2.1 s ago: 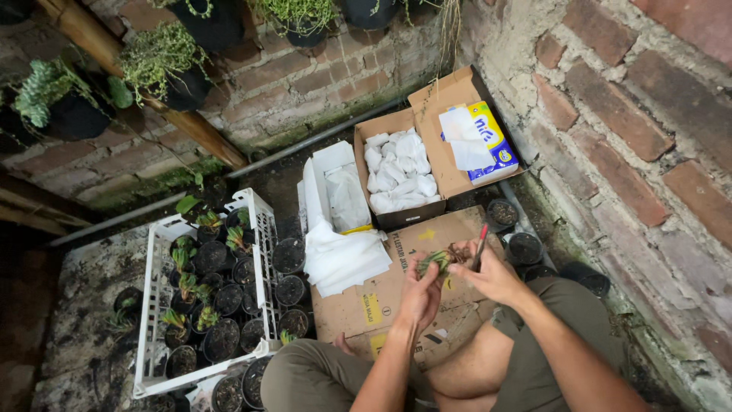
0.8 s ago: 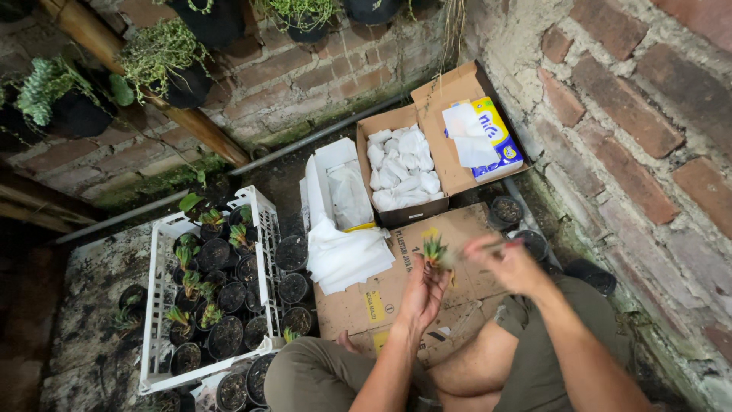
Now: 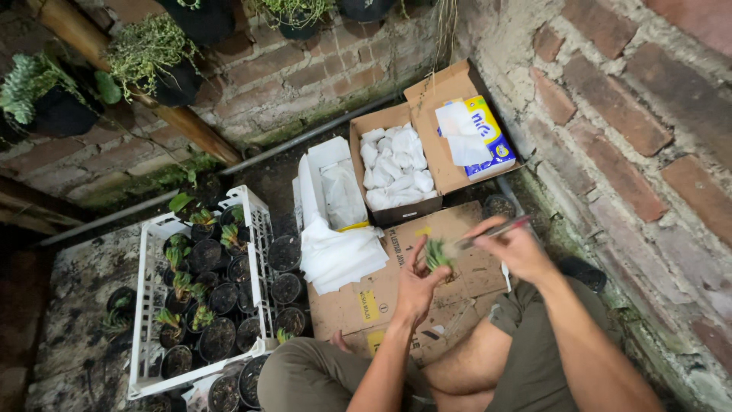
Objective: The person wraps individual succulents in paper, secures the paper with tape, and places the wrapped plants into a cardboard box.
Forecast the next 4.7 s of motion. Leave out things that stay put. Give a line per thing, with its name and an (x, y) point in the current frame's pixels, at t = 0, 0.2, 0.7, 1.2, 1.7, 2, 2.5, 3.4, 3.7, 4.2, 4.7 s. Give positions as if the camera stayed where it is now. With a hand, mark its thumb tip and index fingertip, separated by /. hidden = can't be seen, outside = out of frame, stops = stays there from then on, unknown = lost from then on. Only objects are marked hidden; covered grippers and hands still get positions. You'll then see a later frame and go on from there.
small spiky green succulent: (436, 256) (430, 251) (392, 249) (440, 245) (447, 234) stops
brush with red-tipped handle: (492, 232) (528, 198) (507, 198) (515, 227) stops
pile of white tissue sheets: (342, 255) (342, 255) (342, 255) (342, 255) (341, 249) (344, 249) (350, 248) (352, 253) (343, 251) (329, 255) (318, 270)
left hand: (453, 271)/(425, 237) (446, 266)/(416, 236) (400, 246)/(379, 244) (408, 253)/(406, 250) (339, 261)/(329, 253) (337, 262)/(322, 250) (341, 256)/(330, 247) (340, 252)/(338, 246) (310, 244)/(307, 236) (306, 246)/(306, 235) (294, 261)/(297, 261)
right hand: (470, 242)/(470, 238) (518, 197)/(530, 186) (502, 221)/(513, 201) (440, 258)/(437, 242) (446, 242)/(447, 227) (449, 242)/(449, 231) (450, 243)/(451, 237) (449, 243)/(450, 238) (451, 244)/(451, 239) (450, 245)/(450, 239) (382, 262)/(384, 225)

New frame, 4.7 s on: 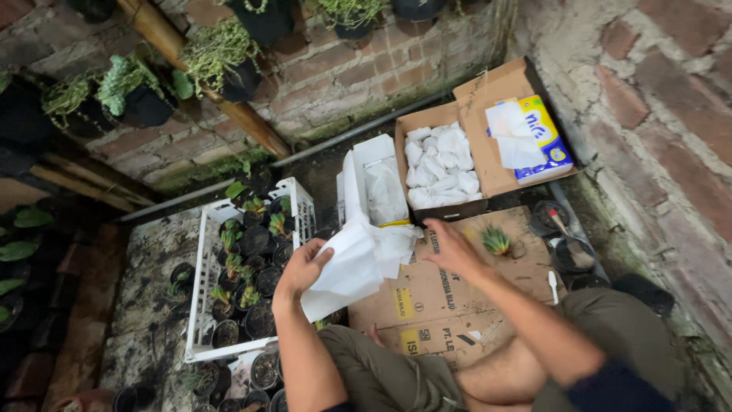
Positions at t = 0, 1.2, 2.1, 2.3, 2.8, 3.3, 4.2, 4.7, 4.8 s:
pile of white tissue sheets: (358, 261) (348, 251) (370, 247) (364, 244) (352, 251) (346, 253) (350, 261) stops
single white wrapping tissue: hidden hidden hidden hidden hidden (373, 229) (365, 221) (413, 226) (429, 236)
left hand: (335, 251)/(338, 251) (317, 250)/(318, 248) (369, 232)/(364, 228) (363, 229)/(356, 224) (374, 234)/(365, 206) (369, 246)/(354, 212) (344, 215)/(338, 210) (381, 219)/(376, 211) (401, 229)/(398, 223)
right hand: (420, 259)/(424, 223) (403, 225)/(406, 213) (400, 226)/(407, 210) (393, 220)/(397, 218) (376, 224)/(378, 223) (381, 213)/(382, 210) (404, 184)/(406, 182) (451, 176)/(456, 173) (466, 193)/(469, 194)

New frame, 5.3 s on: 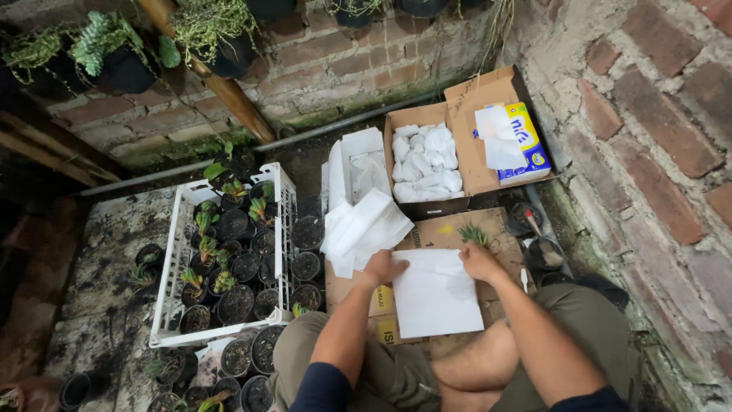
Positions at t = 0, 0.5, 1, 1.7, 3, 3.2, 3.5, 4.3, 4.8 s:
small spiky green succulent: (474, 236) (476, 238) (452, 282) (446, 289) (430, 277) (421, 267) (451, 302) (448, 309) (451, 310)
left hand: (412, 269)/(400, 261) (410, 262)/(396, 255) (428, 282)/(416, 264) (454, 275)/(450, 267) (429, 256)/(432, 261) (439, 268)/(435, 259) (456, 315)/(456, 295) (448, 317)/(447, 302) (454, 334)/(448, 307)
right hand: (460, 252)/(463, 254) (476, 246)/(496, 226) (455, 294)/(448, 268) (459, 276)/(454, 271) (455, 289)/(456, 294) (484, 260)/(485, 250) (473, 280)/(467, 268) (467, 308)/(489, 290) (467, 302)/(490, 288)

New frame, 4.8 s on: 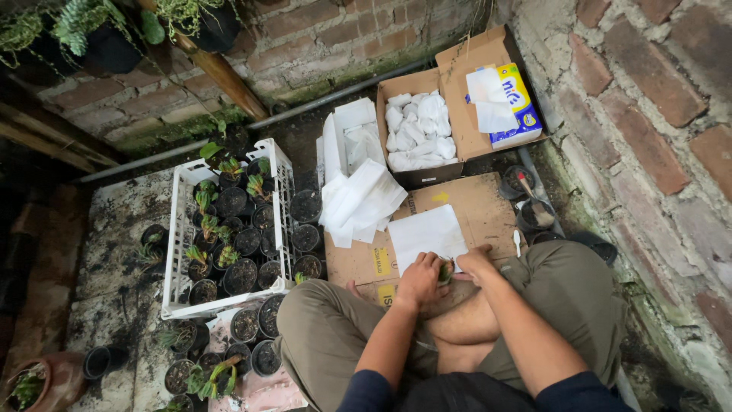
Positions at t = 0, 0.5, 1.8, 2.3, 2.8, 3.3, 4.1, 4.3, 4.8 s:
single white wrapping tissue: (427, 239) (427, 236) (419, 227) (412, 239) (404, 227) (414, 220) (427, 232) (425, 237) (413, 225)
left hand: (447, 292)/(441, 267) (442, 278)/(441, 255) (430, 244)/(425, 247) (424, 235)/(422, 242) (423, 218)/(421, 217) (428, 219)/(435, 212) (424, 216)/(428, 212) (421, 212)/(430, 217) (392, 213)/(415, 226)
right hand: (459, 262)/(481, 248) (461, 253)/(480, 247) (434, 247)/(429, 233) (423, 239)/(427, 239) (434, 226)/(442, 204) (428, 252)/(422, 224) (422, 250)/(426, 232) (428, 252)/(438, 211) (419, 240)/(419, 222)

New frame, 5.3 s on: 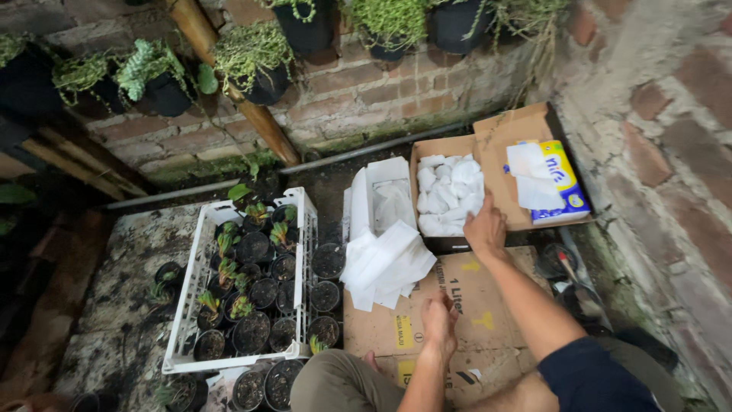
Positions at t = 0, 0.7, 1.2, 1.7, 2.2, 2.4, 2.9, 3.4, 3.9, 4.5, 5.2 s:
brush with red-tipped handle: (575, 280) (575, 280) (575, 280) (575, 280) (570, 272) (568, 268) hidden hidden hidden hidden (603, 304)
long-leaved yellow-green succulent: outside outside outside outside outside outside outside outside outside outside (504, 340)
left hand: (444, 294)/(440, 303) (439, 291)/(440, 290) (309, 342)/(338, 330) outside outside/(301, 396) outside/(295, 405) outside outside outside outside (499, 341)/(472, 311)
right hand: (470, 214)/(488, 191) (465, 220)/(483, 202) (503, 281)/(527, 307) (485, 285)/(495, 308) (561, 282)/(576, 280) (564, 278)/(578, 277) (599, 263)/(608, 258) (592, 266)/(599, 259) (594, 268)/(601, 265) (599, 266)/(604, 262) (584, 306)/(585, 299)

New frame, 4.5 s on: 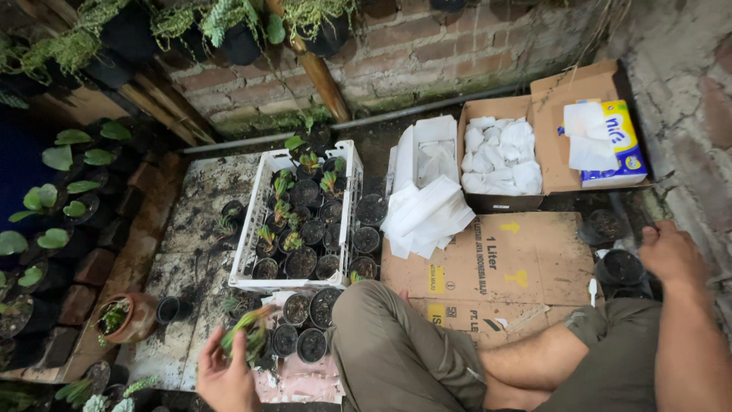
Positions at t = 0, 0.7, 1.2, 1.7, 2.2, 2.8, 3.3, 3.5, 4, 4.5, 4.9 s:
brush with red-tipped handle: hidden (651, 255) (630, 256) (621, 261) (618, 258) (603, 271) (599, 265) (601, 264) (617, 262) (593, 264) (613, 259)
long-leaved yellow-green succulent: (245, 332) (538, 275) (539, 273) (535, 273) (538, 274) (547, 275) (551, 259) (559, 257) (556, 249) (560, 252) (563, 257)
left hand: (240, 338)/(225, 329) (532, 280)/(509, 254) (525, 274)/(503, 254) (519, 271)/(501, 256) (511, 270)/(497, 258) (535, 263)/(519, 251) (558, 285)/(553, 283) (575, 290)/(562, 276) (529, 274)/(528, 269) stops
right hand: (650, 230)/(658, 228) (625, 258)/(627, 251) (610, 259)/(611, 256) (601, 269)/(600, 262) (605, 264)/(603, 261) (560, 283)/(584, 278) (556, 272)/(574, 274) (555, 271)/(580, 276) (619, 253)/(604, 249) (577, 273)/(569, 267) (599, 267)/(594, 255)

